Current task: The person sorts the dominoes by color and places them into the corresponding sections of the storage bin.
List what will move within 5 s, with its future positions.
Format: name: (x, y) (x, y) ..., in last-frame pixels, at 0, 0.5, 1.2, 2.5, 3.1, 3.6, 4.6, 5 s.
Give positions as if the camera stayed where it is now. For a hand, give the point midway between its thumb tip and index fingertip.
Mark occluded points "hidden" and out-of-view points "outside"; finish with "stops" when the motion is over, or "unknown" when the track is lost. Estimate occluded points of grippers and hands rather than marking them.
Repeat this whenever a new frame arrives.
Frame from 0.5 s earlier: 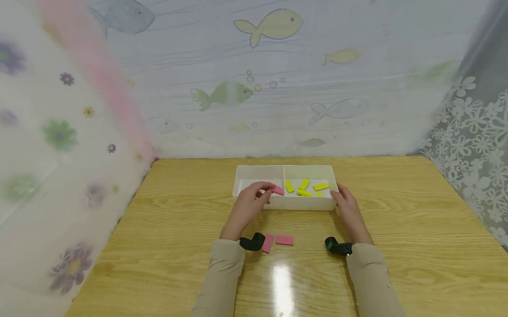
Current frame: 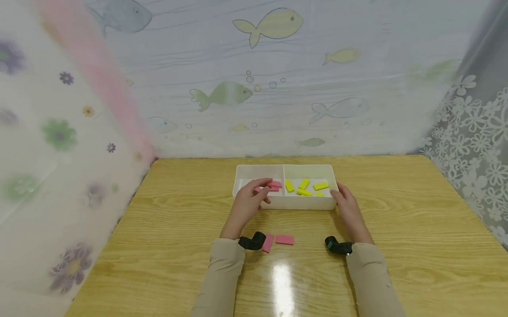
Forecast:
pink domino: (274, 184) (273, 184) (275, 187) (264, 181) stops
left hand: (270, 184) (268, 185) (271, 189) (268, 188) (268, 187) (270, 188) (278, 214) (276, 221)

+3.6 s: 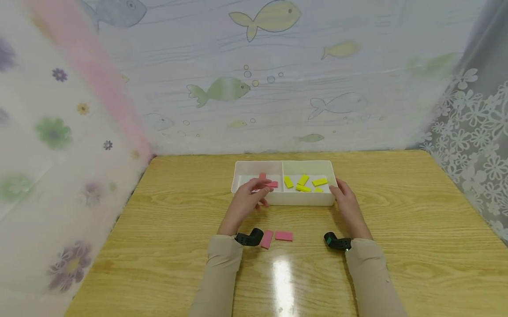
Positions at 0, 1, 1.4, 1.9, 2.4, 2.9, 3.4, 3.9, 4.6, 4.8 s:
pink domino: (283, 236) (283, 236) (283, 236) (287, 237) (289, 235) (290, 233) (289, 223) (289, 220) (288, 213) (288, 213)
left hand: (268, 185) (276, 211) (275, 218) (286, 226) (285, 230) (281, 232) (281, 223) (282, 218) (283, 211) (283, 211)

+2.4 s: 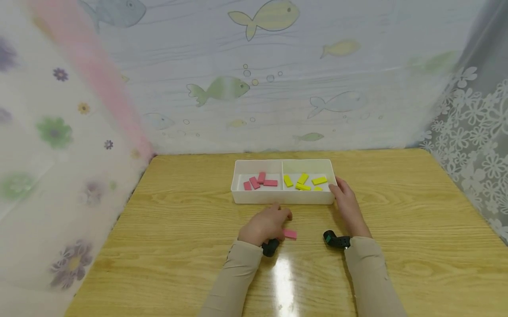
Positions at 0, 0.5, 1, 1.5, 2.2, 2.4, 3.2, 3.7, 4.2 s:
pink domino: (288, 233) (290, 231) (288, 221) (288, 219) (287, 211) (287, 211) (283, 208) (284, 206) (278, 190)
left hand: (284, 228) (280, 230) (280, 221) (281, 217) (282, 210) (283, 209) (278, 202) (279, 200) (273, 187)

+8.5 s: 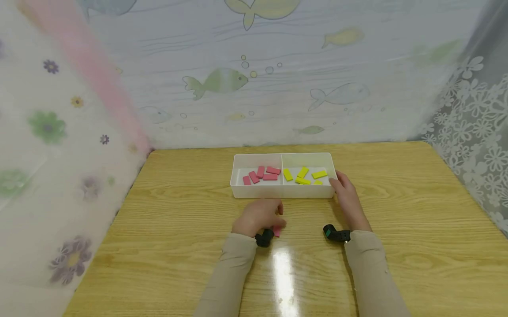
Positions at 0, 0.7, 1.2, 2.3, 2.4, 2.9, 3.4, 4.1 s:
pink domino: (276, 230) (276, 228) (276, 223) (278, 192) (277, 189) (269, 179) stops
left hand: (280, 220) (278, 221) (278, 216) (273, 191) (272, 188) (264, 178) stops

